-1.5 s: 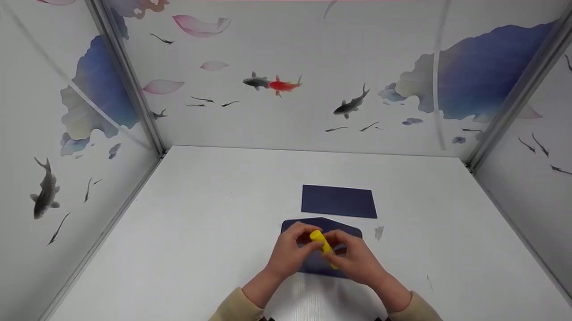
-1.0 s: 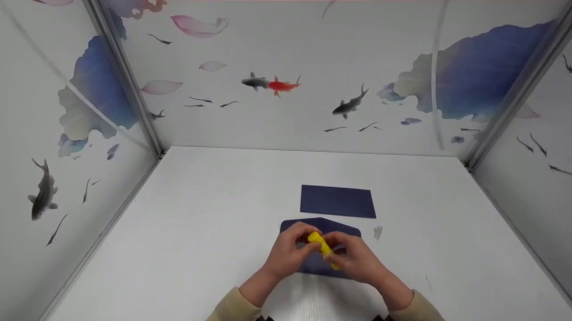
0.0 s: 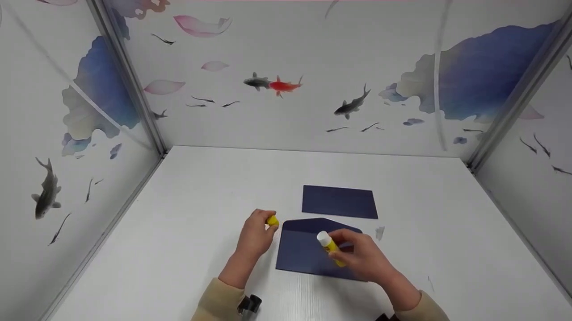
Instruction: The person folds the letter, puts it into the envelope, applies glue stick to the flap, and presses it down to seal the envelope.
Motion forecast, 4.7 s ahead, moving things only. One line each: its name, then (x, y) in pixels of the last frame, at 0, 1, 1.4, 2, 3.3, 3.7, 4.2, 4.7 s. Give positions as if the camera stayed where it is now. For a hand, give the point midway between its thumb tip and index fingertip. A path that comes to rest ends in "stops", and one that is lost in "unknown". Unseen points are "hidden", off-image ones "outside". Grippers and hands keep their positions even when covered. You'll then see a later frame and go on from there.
yellow glue stick: (332, 249) (331, 251) (331, 249) (337, 235) (334, 236) stops
yellow glue stick cap: (273, 221) (248, 232) stops
left hand: (281, 220) (252, 231) (249, 230) (334, 242) (337, 250) (340, 248) (339, 251) (337, 253)
right hand: (330, 246) (329, 248) (330, 245) (338, 230) (336, 231) stops

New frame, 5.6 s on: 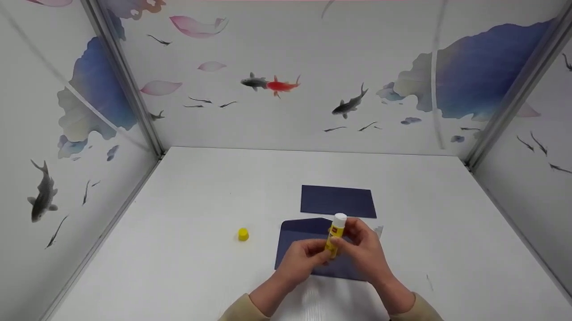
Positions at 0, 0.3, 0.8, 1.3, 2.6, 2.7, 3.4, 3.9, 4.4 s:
yellow glue stick: (335, 235) (333, 236) (338, 231) (342, 229) (345, 228) (341, 228) (328, 233) (331, 232) (311, 231)
left hand: (338, 247) (335, 252) (335, 247) (315, 257) (316, 263) stops
right hand: (337, 229) (335, 232) (340, 227) (344, 223) (344, 226) (341, 227) (328, 235) (330, 235) (311, 232)

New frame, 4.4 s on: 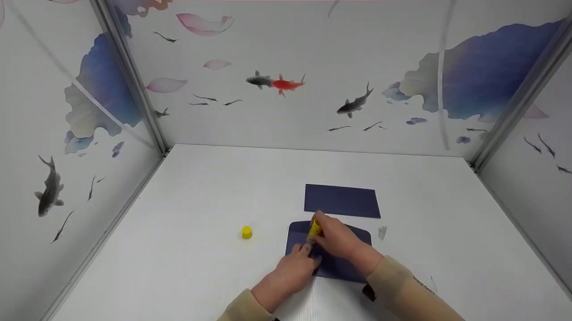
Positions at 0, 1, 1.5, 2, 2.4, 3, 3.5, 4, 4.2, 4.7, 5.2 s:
yellow glue stick: (315, 230) (307, 228) (315, 230) (294, 226) (338, 233) (321, 231) (346, 236) (327, 231) (326, 230) (372, 239) (333, 234)
right hand: (315, 232) (307, 230) (315, 231) (297, 227) (338, 234) (323, 234) (346, 238) (329, 234) (327, 232) (372, 240) (335, 237)

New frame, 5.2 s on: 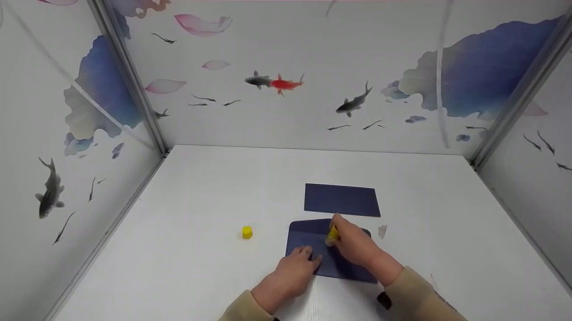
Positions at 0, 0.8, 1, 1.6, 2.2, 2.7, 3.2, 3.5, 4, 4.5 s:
yellow glue stick: (333, 234) (340, 234) (330, 231) (373, 240) (314, 232) (337, 235) (328, 234) (345, 234) (323, 229) (330, 232)
right hand: (335, 236) (342, 236) (332, 234) (371, 242) (317, 233) (337, 237) (328, 236) (343, 237) (324, 231) (330, 234)

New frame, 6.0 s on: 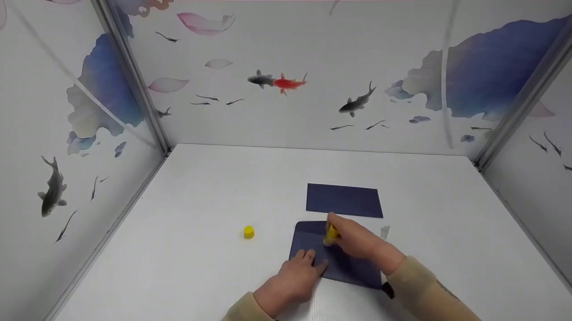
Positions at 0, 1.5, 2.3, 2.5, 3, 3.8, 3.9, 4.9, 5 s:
yellow glue stick: (332, 234) (338, 231) (381, 244) (362, 241) (368, 243) (378, 229) (372, 226) (345, 225) (344, 224)
left hand: (324, 274) (324, 275) (324, 274) (324, 274) (323, 274) (325, 271) (326, 269) (337, 234) (336, 232)
right hand: (331, 236) (339, 235) (379, 247) (362, 244) (368, 246) (379, 229) (372, 226) (347, 222) (346, 222)

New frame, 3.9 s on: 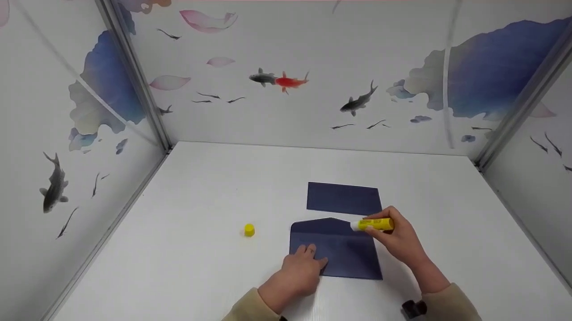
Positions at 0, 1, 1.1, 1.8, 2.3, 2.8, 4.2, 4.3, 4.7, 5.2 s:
yellow glue stick: (373, 225) (346, 223) (345, 223) (339, 228) stops
left hand: (326, 267) (337, 232) (336, 231) (339, 229) (339, 242) (340, 241) (342, 241) stops
right hand: (373, 225) (347, 220) (346, 221) (339, 226) stops

